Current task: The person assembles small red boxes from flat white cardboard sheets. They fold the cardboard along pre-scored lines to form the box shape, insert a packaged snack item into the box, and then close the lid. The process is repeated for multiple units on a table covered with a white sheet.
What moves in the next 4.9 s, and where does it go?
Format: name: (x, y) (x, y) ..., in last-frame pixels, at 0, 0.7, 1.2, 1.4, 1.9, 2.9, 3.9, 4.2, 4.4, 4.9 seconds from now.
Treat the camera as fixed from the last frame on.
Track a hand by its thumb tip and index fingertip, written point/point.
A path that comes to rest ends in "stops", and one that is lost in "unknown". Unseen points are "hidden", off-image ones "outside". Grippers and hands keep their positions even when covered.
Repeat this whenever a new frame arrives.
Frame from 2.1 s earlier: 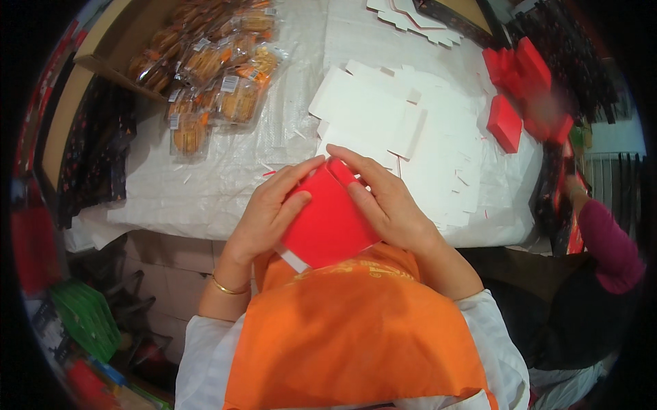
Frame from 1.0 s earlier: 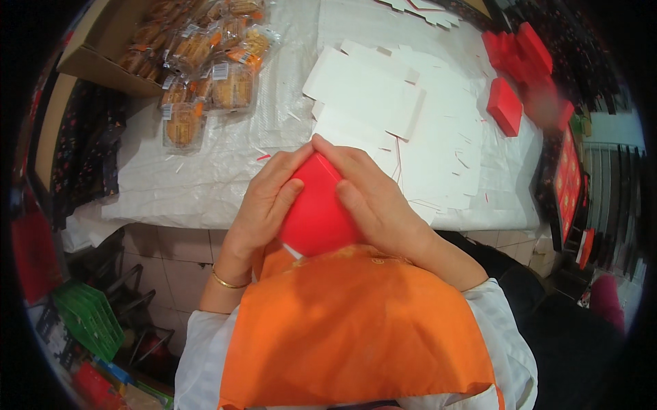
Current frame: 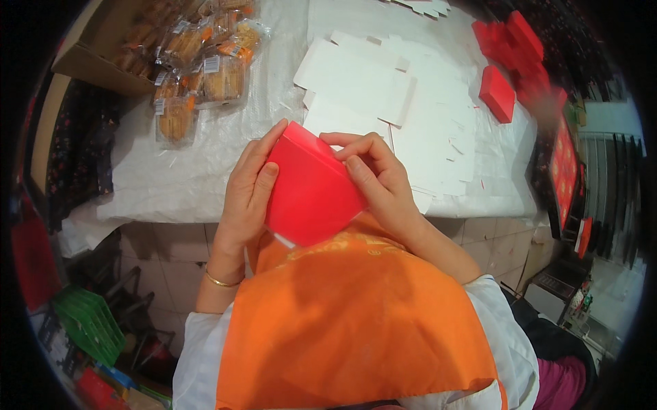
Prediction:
red cardboard box: (311, 187) (330, 130) (209, 139) (216, 177) (231, 179) (323, 204) (333, 183) (336, 189) (339, 193) (339, 199)
packaged mooncake: (224, 79) (224, 79) (224, 79) (219, 84) (280, 45) (308, 170) (319, 182) stops
left hand: (275, 161)/(283, 124) (248, 116)/(244, 78) (193, 177)/(185, 160) (200, 192)/(187, 183) (249, 172)/(235, 161) (320, 185)/(297, 157) (284, 183)/(286, 175) (289, 191)/(284, 185) (290, 193)/(284, 187) (293, 198)/(285, 191)
right hand: (348, 162)/(340, 158) (378, 133)/(377, 102) (300, 135)/(285, 105) (238, 97)/(215, 69) (278, 53)/(270, 30) (321, 169)/(300, 147) (372, 160)/(363, 160) (377, 168)/(373, 169) (376, 173)/(372, 164) (382, 178)/(375, 159)

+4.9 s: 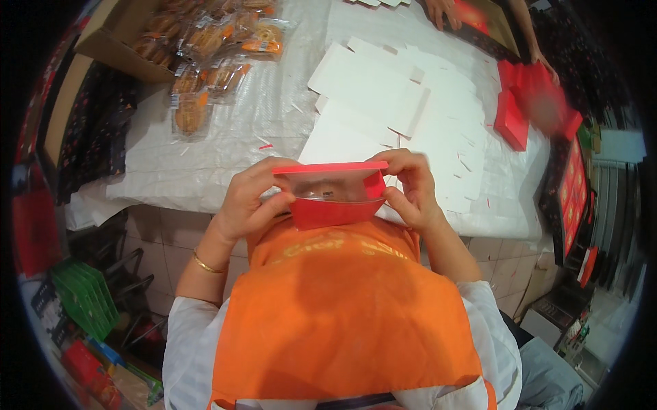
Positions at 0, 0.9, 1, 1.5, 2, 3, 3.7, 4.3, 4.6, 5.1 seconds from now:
red cardboard box: (335, 202) (338, 194) (339, 194) (343, 192) (344, 187) (512, 116) (517, 118) stops
red and white cardboard box blank: (364, 99) (364, 99) (364, 99) (364, 99) (364, 99) (364, 99) (350, 119) (358, 126) (351, 125) (354, 177)
left hand: (295, 198)/(287, 190) (293, 189)/(311, 169) (293, 186)/(310, 169) (301, 192)/(315, 174) (316, 188)/(311, 164) (308, 142)/(311, 122) (300, 156)/(300, 138) (294, 158)/(277, 130) (329, 141)/(311, 92) (331, 182)/(331, 147)
right hand: (384, 186)/(379, 167) (384, 180)/(375, 167) (385, 181)/(375, 168) (390, 188)/(374, 175) (379, 195)/(380, 162) (529, 130)/(536, 132) (368, 174)/(352, 147) (379, 155)/(370, 154) (367, 148)/(361, 158) (400, 157)/(385, 142)

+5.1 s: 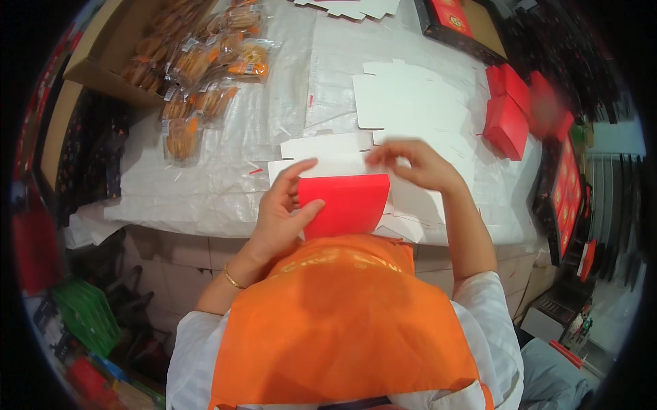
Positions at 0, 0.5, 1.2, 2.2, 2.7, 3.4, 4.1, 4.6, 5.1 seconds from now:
red and white cardboard box blank: (342, 200) (334, 206) (324, 206) (327, 206) (328, 215) (327, 217) (324, 215) (322, 215) (319, 213)
left hand: (320, 204)/(319, 170) (311, 198)/(314, 186) (308, 193)/(308, 186) (301, 192)/(300, 184) (314, 205)/(311, 192) (314, 207)/(310, 193) stops
right hand: (388, 175)/(372, 161) (339, 168)/(340, 160) (350, 193)/(353, 188) (327, 162)/(321, 161) (345, 185)/(339, 180) (352, 184)/(345, 183) (346, 188)/(344, 190) (345, 191)/(346, 190) (340, 196)/(343, 193)

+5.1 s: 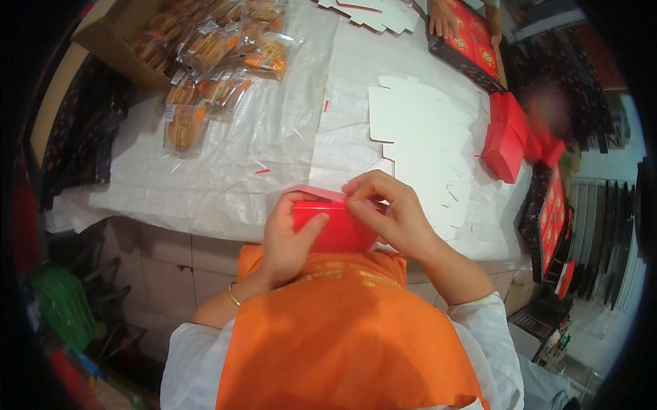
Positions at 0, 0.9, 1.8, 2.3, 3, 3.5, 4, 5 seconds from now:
red and white cardboard box blank: (333, 221) (340, 227) (339, 227) (353, 179) (370, 225) (373, 225) (374, 229) (349, 225)
left hand: (323, 217)/(316, 201) (327, 222)/(323, 202) (326, 218)/(323, 195) (287, 185)/(270, 153) (331, 194)/(317, 199) (344, 166)/(345, 159) (337, 177)/(352, 171) (328, 178)/(336, 178)
right hand: (353, 206)/(356, 203) (361, 217)/(351, 212) (366, 228)/(350, 214) (388, 157)/(383, 113) (420, 190)/(409, 196) (420, 183)/(406, 173) (423, 193)/(406, 184) (375, 195)/(364, 187)

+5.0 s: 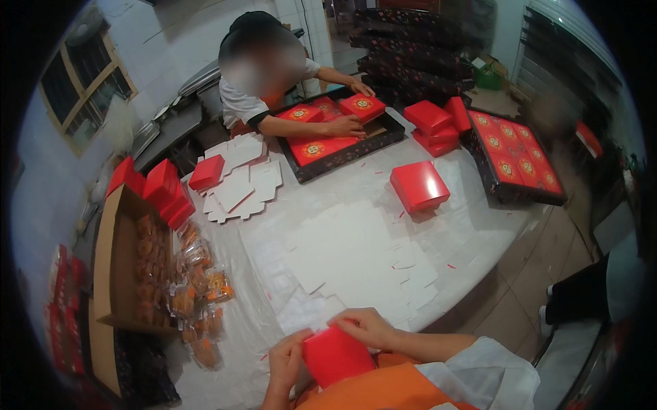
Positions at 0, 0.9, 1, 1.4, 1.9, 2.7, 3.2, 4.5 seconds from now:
red and white cardboard box blank: (337, 356) (341, 356) (342, 356) (346, 356) (349, 357) (344, 356) (344, 352) (348, 301)
left hand: (298, 340)/(307, 334) (307, 339)/(310, 332) (307, 340)/(312, 333) (306, 338)/(316, 333) (313, 342)/(318, 332) (313, 347)/(315, 330) (307, 341)/(315, 329) (284, 333)/(269, 313)
right hand: (338, 325)/(330, 325) (338, 330)/(327, 325) (341, 329)/(328, 326) (349, 330)/(334, 328) (360, 329)/(343, 331) (358, 318)/(339, 324) (354, 319)/(341, 318) (361, 276)/(347, 263)

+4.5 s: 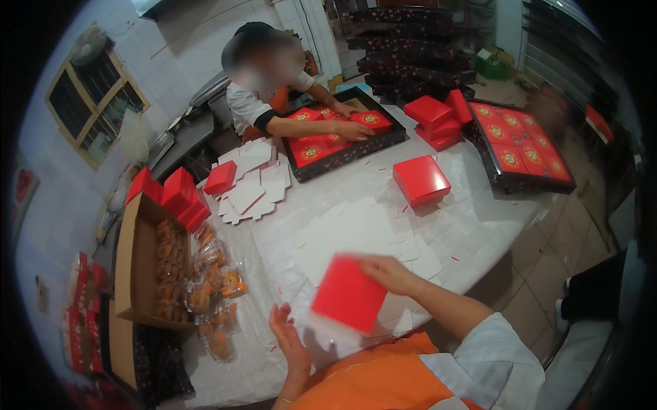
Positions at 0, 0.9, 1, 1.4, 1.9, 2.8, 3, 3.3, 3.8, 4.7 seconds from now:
red and white cardboard box blank: (350, 293) (326, 322) (331, 322) (338, 339) (342, 316) (332, 319) (331, 320) (332, 321) (326, 326) (323, 350)
left hand: (289, 323)/(276, 305) (295, 328)/(283, 308) (297, 326)/(289, 305) (305, 334)/(305, 318) (287, 341)/(287, 332) (306, 347)/(304, 347) (303, 348)/(301, 347) (305, 346)/(302, 348) (303, 348)/(292, 326) (297, 348)/(289, 336)
right hand: (362, 269)/(349, 257) (348, 303)/(340, 280) (350, 303)/(344, 279) (351, 313)/(346, 294) (353, 293)/(351, 286) (355, 294)/(353, 292) (355, 294)/(354, 289) (357, 296)/(355, 290) (349, 300)/(346, 294) (338, 332)/(327, 314)

